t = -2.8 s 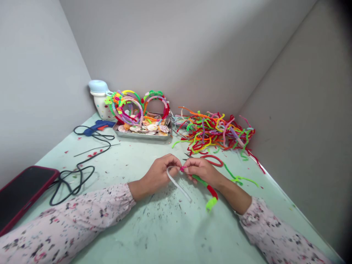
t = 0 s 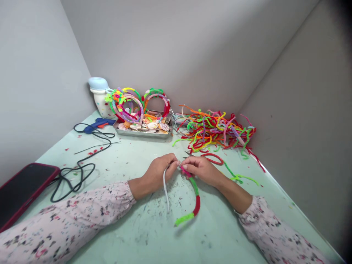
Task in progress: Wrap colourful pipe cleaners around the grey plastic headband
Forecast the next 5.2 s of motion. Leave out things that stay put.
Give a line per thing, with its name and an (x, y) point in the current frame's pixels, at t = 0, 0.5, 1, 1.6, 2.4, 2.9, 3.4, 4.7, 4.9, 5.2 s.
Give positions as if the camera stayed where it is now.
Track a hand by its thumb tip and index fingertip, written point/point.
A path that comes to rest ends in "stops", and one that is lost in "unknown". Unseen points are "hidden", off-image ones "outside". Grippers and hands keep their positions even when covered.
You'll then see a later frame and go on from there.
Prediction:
left hand: (178, 163)/(177, 169) (178, 164)/(177, 169) (178, 165)/(177, 170) (179, 165)/(176, 170) (179, 163)/(176, 170) (179, 162)/(175, 168) (180, 166)/(181, 167) (176, 169)/(179, 169) (176, 170)/(178, 170) (177, 172)/(180, 173)

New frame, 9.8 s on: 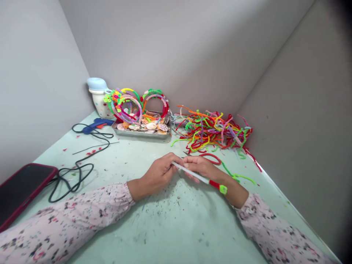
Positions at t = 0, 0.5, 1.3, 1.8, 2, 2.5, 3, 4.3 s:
grey headband partly wrapped in pipe cleaners: (185, 169) (180, 162) (180, 163) (179, 163) (180, 163) (180, 163) (180, 163) (180, 158)
left hand: (178, 165)/(184, 167) (179, 159)/(178, 164) (178, 162)/(177, 167) (178, 165)/(178, 166) (179, 164)/(178, 165) (178, 165)/(177, 165) (179, 164)/(178, 164) (178, 157)/(178, 159)

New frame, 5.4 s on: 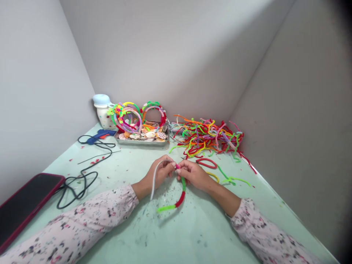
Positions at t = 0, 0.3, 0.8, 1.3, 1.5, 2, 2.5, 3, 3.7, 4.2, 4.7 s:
right hand: (177, 170)/(177, 171) (178, 169)/(178, 171) (179, 171)/(180, 176) (182, 164)/(181, 172) (180, 168)/(180, 172) stops

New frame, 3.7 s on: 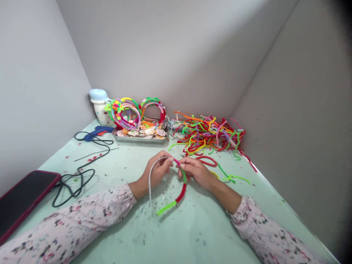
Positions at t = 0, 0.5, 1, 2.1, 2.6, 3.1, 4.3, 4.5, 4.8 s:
left hand: (173, 159)/(173, 162) (174, 162)/(173, 164) (175, 162)/(174, 164) (174, 163)/(174, 162) (173, 163)/(174, 163) (174, 163)/(175, 162) (172, 158)/(173, 167) (174, 161)/(173, 169) (174, 162)/(172, 170)
right hand: (181, 165)/(180, 170) (180, 166)/(180, 171) (180, 165)/(180, 170) (179, 166)/(180, 171) (180, 166)/(180, 171) (180, 165)/(179, 170) (185, 159)/(184, 161) (183, 160)/(183, 163) (182, 161)/(183, 166)

